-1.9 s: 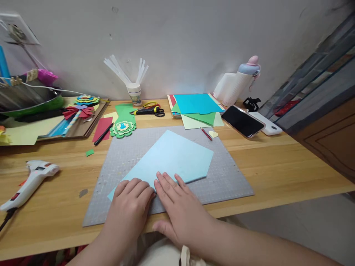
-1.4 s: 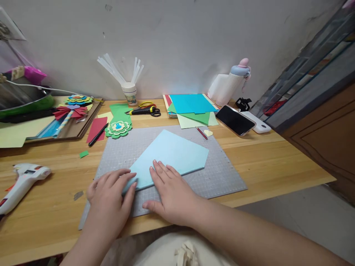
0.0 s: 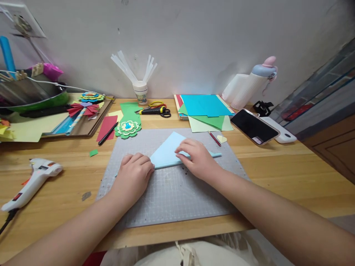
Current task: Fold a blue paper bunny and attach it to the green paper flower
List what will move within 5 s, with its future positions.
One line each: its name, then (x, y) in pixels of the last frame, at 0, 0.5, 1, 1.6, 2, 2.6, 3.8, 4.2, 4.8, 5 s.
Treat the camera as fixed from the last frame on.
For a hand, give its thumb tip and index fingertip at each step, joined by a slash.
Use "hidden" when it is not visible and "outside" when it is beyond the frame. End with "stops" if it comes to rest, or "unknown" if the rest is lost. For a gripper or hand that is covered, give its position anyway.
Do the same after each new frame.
light blue paper sheet rolled into a tube: (168, 154) (170, 161) (169, 175) (165, 169) (165, 169) (170, 175) (168, 179) (170, 179) (173, 179) (173, 180)
white hot glue gun: (37, 178) (37, 178) (37, 178) (37, 178) (37, 178) (37, 178) hidden hidden (171, 174) (169, 176)
left hand: (151, 167)/(151, 173) (147, 176)/(148, 179) (135, 199)/(146, 195) (153, 184)/(157, 183) (150, 184)/(155, 184) (143, 191)/(154, 191) unknown
right hand: (177, 154)/(174, 154) (190, 168)/(185, 172) (178, 205)/(169, 184) (156, 203)/(160, 167) (181, 175)/(174, 170) (195, 179)/(187, 183) (191, 184)/(183, 188) stops

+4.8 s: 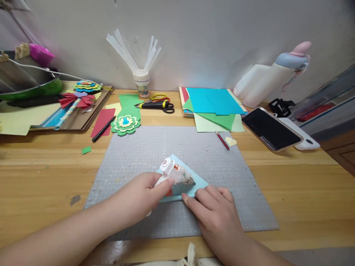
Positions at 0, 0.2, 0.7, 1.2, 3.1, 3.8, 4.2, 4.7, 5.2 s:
light blue paper sheet rolled into a tube: (173, 189) (173, 190) (173, 190) (173, 187) (169, 188) (168, 189) (169, 187) (168, 180) (168, 176)
white hot glue gun: (171, 179) (169, 181) (156, 184) hidden (40, 175) stops
left hand: (176, 179)/(164, 200) (171, 182)/(157, 202) (157, 188)/(141, 207) unknown
right hand: (193, 199)/(184, 200) (193, 200)/(184, 199) (194, 200)/(184, 200) (193, 199)/(185, 200) (193, 199)/(184, 200) (189, 221)/(190, 186) (183, 214)/(193, 176) (180, 198)/(190, 167) (180, 186)/(188, 161)

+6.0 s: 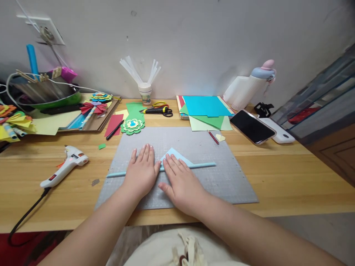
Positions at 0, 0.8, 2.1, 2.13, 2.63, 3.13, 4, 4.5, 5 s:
light blue paper sheet rolled into a tube: (165, 166) (162, 163) (163, 162) (163, 162) (167, 161) (166, 177) (164, 179) (162, 179) (164, 177)
white hot glue gun: (68, 164) (68, 164) (68, 164) (68, 164) (68, 164) (68, 164) (68, 164) (95, 170) (118, 176)
left hand: (159, 161)/(153, 147) (158, 151)/(152, 138) (157, 151)/(153, 138) (157, 151)/(153, 138) (156, 154)/(154, 148) (148, 182)/(147, 183) (156, 185)/(157, 185) unknown
right hand: (159, 183)/(164, 159) (155, 170)/(163, 150) (160, 170)/(164, 148) (163, 169)/(164, 148) (188, 161)/(183, 162) (192, 172)/(185, 175) (176, 179)/(171, 182) (179, 176)/(172, 181) (176, 178)/(172, 182)

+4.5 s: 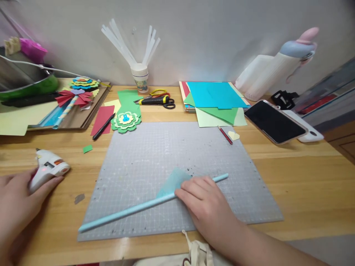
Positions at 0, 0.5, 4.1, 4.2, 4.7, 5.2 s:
white hot glue gun: (80, 181) (110, 185) (56, 173) stops
right hand: (186, 194)/(176, 198) (184, 199)/(177, 200) (185, 206)/(175, 197) (184, 206)/(175, 196) (188, 209)/(176, 197) (203, 209)/(193, 184)

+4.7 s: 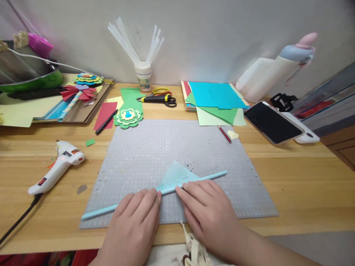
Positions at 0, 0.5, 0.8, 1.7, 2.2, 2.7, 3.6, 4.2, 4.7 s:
light blue paper sheet rolled into a tube: (166, 189) (166, 189) (166, 185) (167, 179) (166, 179) (165, 176) (166, 171) stops
left hand: (157, 205)/(162, 196) (157, 205)/(161, 193) (157, 202)/(160, 186) (171, 193)/(166, 175) (175, 197)/(176, 188) (169, 192)/(175, 179) (171, 183)/(173, 169) (163, 173)/(163, 171) (164, 173)/(163, 180)
right hand: (187, 200)/(176, 189) (201, 202)/(193, 178) (196, 193)/(190, 173) (189, 183)/(187, 164) (188, 189)/(183, 166) (178, 193)/(171, 171) (191, 170)/(180, 165) (182, 169)/(182, 177) (182, 167)/(182, 175)

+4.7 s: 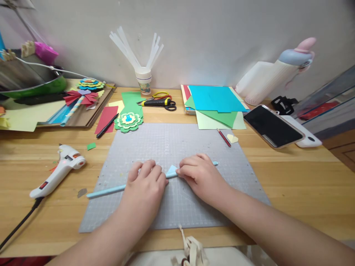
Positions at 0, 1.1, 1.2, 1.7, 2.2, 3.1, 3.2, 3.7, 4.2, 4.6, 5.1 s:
light blue paper sheet rolled into a tube: (165, 176) (164, 176) (164, 176) (161, 168) (152, 159) (149, 166) (149, 165) (152, 163) (152, 165) (162, 170) (163, 174)
left hand: (163, 177)/(162, 184) (165, 177)/(164, 178) (165, 176)/(163, 178) (163, 169)/(160, 171) (153, 160)/(149, 164) (149, 169)/(145, 170) (148, 168)/(144, 169) (149, 167)/(145, 168) (150, 169)/(146, 171) (159, 176)/(153, 179) (161, 179)/(156, 181)
right hand: (180, 171)/(181, 180) (181, 179)/(177, 183) (183, 180)/(178, 182) (184, 183)/(178, 181) (189, 178)/(185, 182) (188, 164)/(187, 169) (188, 167)/(188, 170) (187, 167)/(186, 172) (186, 164)/(186, 170) (180, 161)/(183, 167) (183, 159)/(186, 168)

